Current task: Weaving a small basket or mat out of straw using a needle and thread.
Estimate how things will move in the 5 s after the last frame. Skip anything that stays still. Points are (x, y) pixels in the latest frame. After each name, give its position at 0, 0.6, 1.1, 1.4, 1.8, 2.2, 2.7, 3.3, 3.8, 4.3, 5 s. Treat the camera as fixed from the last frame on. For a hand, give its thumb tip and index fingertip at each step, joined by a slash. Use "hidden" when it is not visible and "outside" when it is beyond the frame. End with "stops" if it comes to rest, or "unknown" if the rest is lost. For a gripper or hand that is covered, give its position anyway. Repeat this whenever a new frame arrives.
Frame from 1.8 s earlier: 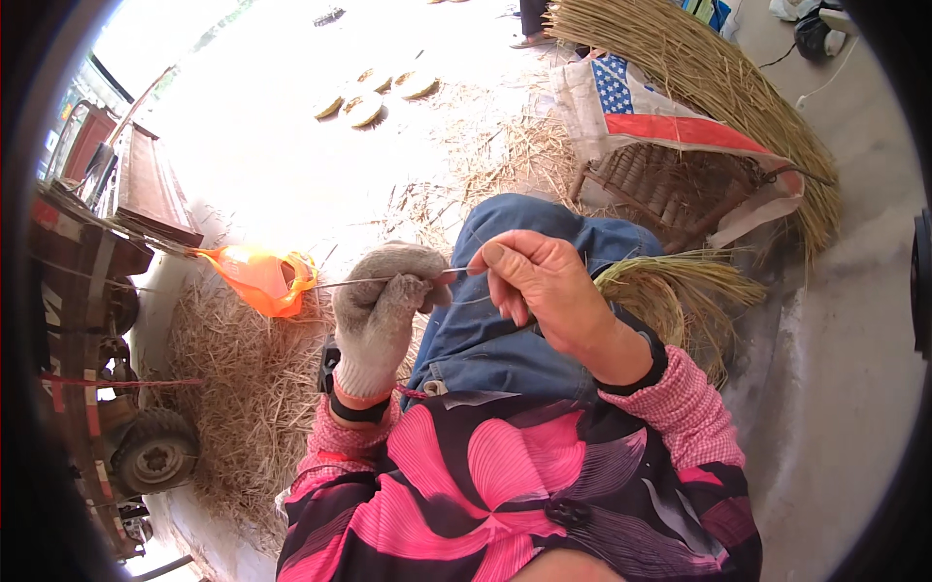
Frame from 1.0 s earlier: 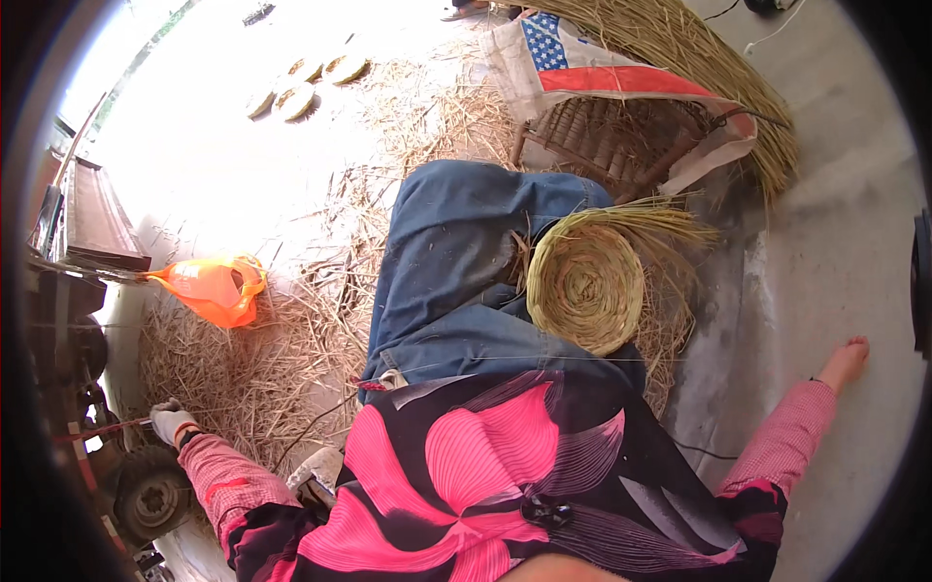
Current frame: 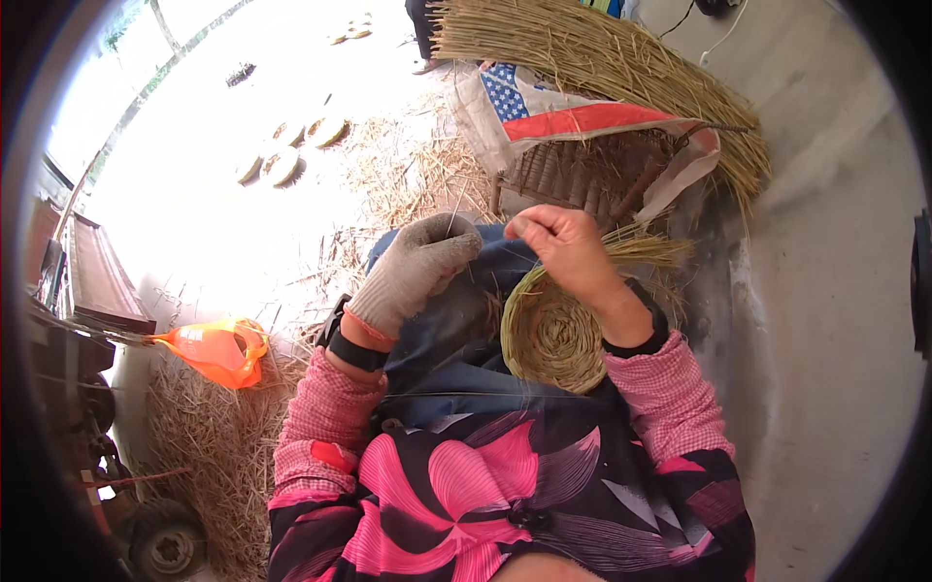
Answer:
long metal needle: (453, 221) (463, 237) (472, 252) (457, 253) (432, 251) (435, 256) (462, 262) (464, 255) (451, 246) (454, 248) (460, 246)
thin pale thread: (488, 393) (463, 256) (474, 263) (467, 258) (468, 251) (465, 256) (468, 272) (484, 268) (496, 259) stops
left hand: (475, 241)/(475, 250) (411, 274)/(427, 265) (456, 284)/(471, 253) (445, 285)/(457, 253) (426, 279)/(439, 258) (427, 289)/(440, 265) (447, 299)/(457, 261) (455, 283)/(467, 256) (445, 272)/(456, 248) stops
right hand: (517, 224)/(511, 230) (496, 239)/(491, 243) (481, 273)/(482, 270) (479, 277)/(483, 276) (482, 272)/(483, 269) (480, 273)/(480, 268) (484, 281)/(489, 284) (508, 277)/(503, 273) (536, 267)/(541, 255) (534, 273)/(538, 268) (522, 257)/(521, 247)

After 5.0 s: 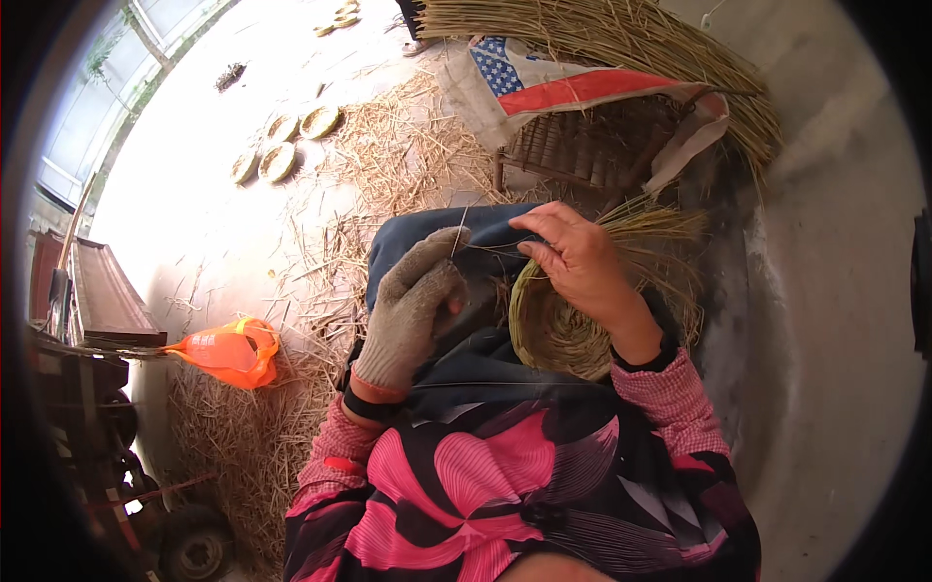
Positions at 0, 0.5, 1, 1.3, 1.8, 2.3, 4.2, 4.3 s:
long metal needle: (459, 233) (460, 235) (460, 235) (453, 235) (457, 236) (476, 234) (493, 258) (502, 258)
thin pale thread: (495, 247) (497, 242) (489, 246) (491, 245) (496, 249) (491, 248) (458, 202) (463, 204)
left hand: (450, 267)/(462, 236) (453, 267)/(462, 238) (451, 267)/(464, 237) (445, 267)/(457, 236) (450, 266)/(459, 237) (463, 266)/(473, 235) (422, 190)/(428, 173) (431, 200)/(437, 183)
right hand: (526, 240)/(524, 229) (535, 246)/(534, 240) (523, 237)/(522, 225) (522, 251)/(530, 243) (528, 260)/(536, 255) (508, 241)/(512, 220) (505, 253)/(502, 253) (512, 246)/(510, 244)

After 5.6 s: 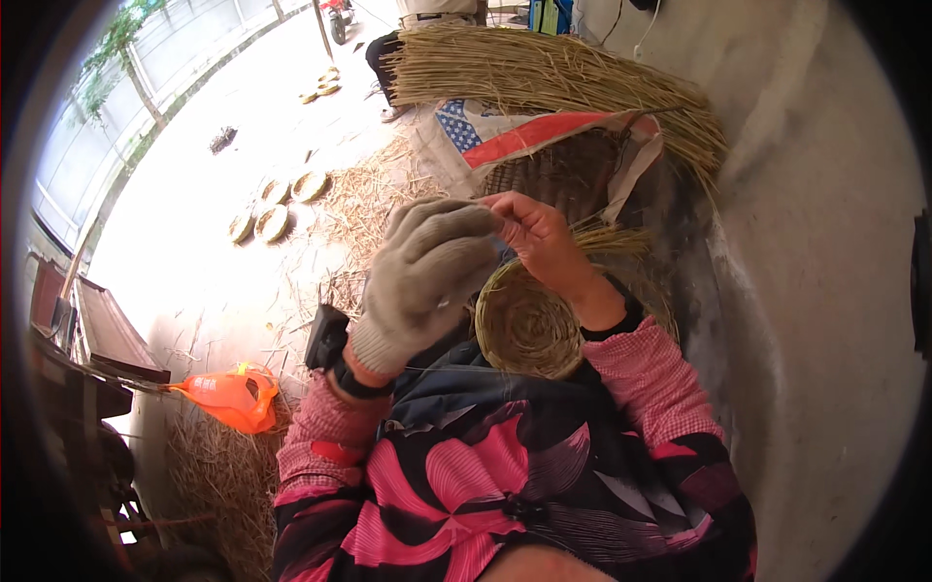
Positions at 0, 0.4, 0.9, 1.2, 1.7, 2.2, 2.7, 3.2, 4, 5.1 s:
long metal needle: hidden hidden hidden hidden hidden hidden (346, 273) (315, 254) (295, 277) hidden
thin pale thread: (505, 381) (432, 267) (437, 329) (491, 253) (430, 304) (456, 265) (431, 267) (418, 279) (431, 290) (397, 311)
left hand: (487, 281)/(489, 248) (334, 322)/(325, 317) (362, 277)/(365, 250) (449, 269)/(457, 270) (232, 360)/(225, 359) (445, 299)/(451, 285) (373, 256)/(386, 263) (334, 235)/(350, 260) (313, 267)/(325, 290) (292, 305)/(303, 318)
right hand: (488, 221)/(485, 223) (524, 222)/(525, 222) (528, 241)/(532, 235) (521, 244)/(523, 240) (510, 238)/(510, 233) (475, 259)/(476, 254) (461, 269)/(467, 265) (459, 286)/(467, 283) (531, 286)/(538, 269) (552, 272)/(564, 271)

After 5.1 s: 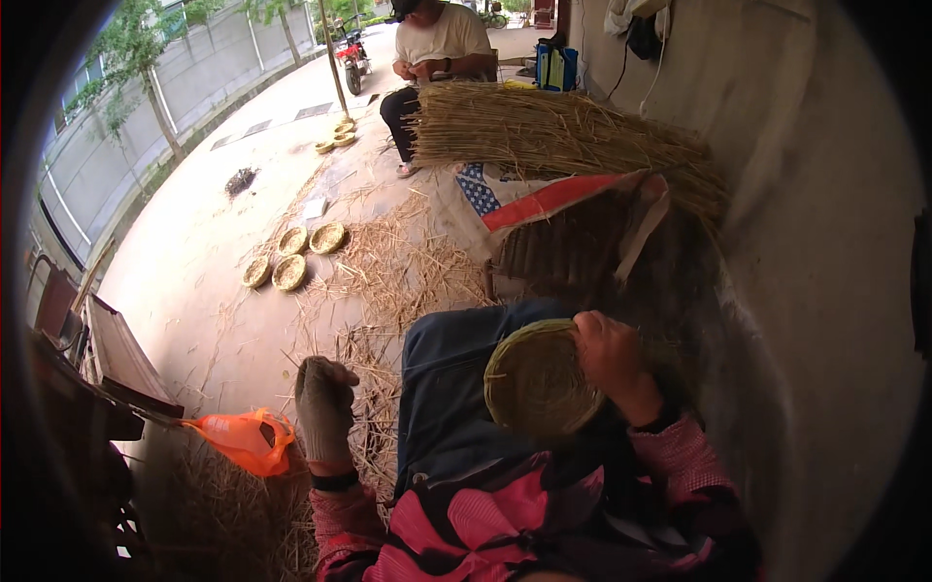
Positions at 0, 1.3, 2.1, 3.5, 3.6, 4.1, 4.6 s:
coiled straw basket with loose straw ends: (543, 378) (532, 386) (532, 385) (508, 398) (507, 396) (681, 276) (735, 276)
long metal needle: hidden hidden (537, 349) (487, 313) (469, 290) hidden hidden
thin pale thread: (422, 370) hidden (447, 411) (489, 341) (486, 327) (536, 285) (489, 369)
left hand: (321, 361)/(331, 374) (496, 369)/(496, 358) (458, 343)/(461, 325) (495, 305)/(495, 297) (468, 262)/(474, 268) (356, 346)/(349, 349) (310, 372)/(301, 364)
right hand: (568, 331)/(579, 329) (525, 340)/(538, 337) (548, 340)/(559, 334) (498, 366)/(516, 356) (502, 359)/(517, 348) (671, 253)/(644, 252) (722, 252)/(677, 254)

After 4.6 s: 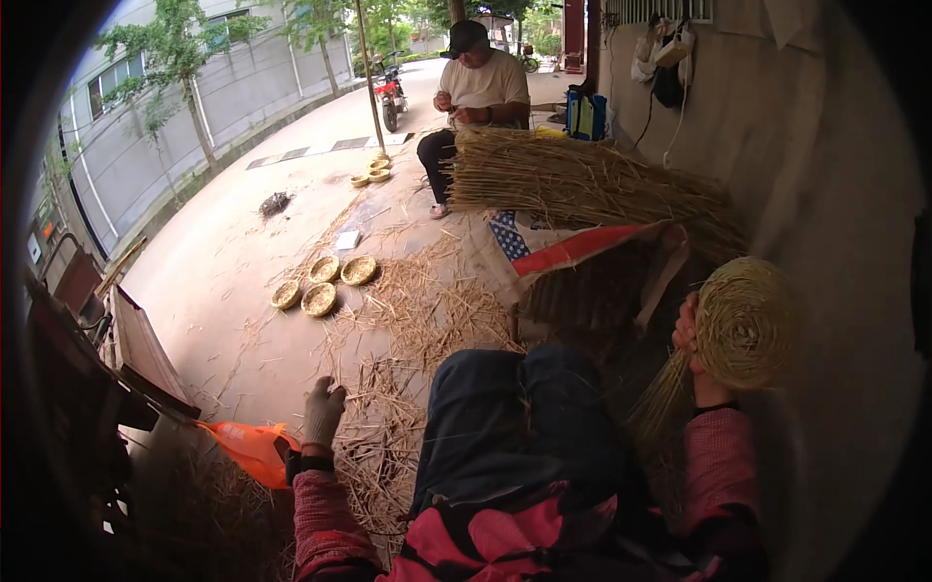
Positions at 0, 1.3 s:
coiled straw basket with loose straw ends: (747, 323) (621, 369)
left hand: (335, 395)/(327, 386) (528, 378)/(538, 353)
right hand: (736, 301)/(693, 304) (586, 335)/(568, 332)

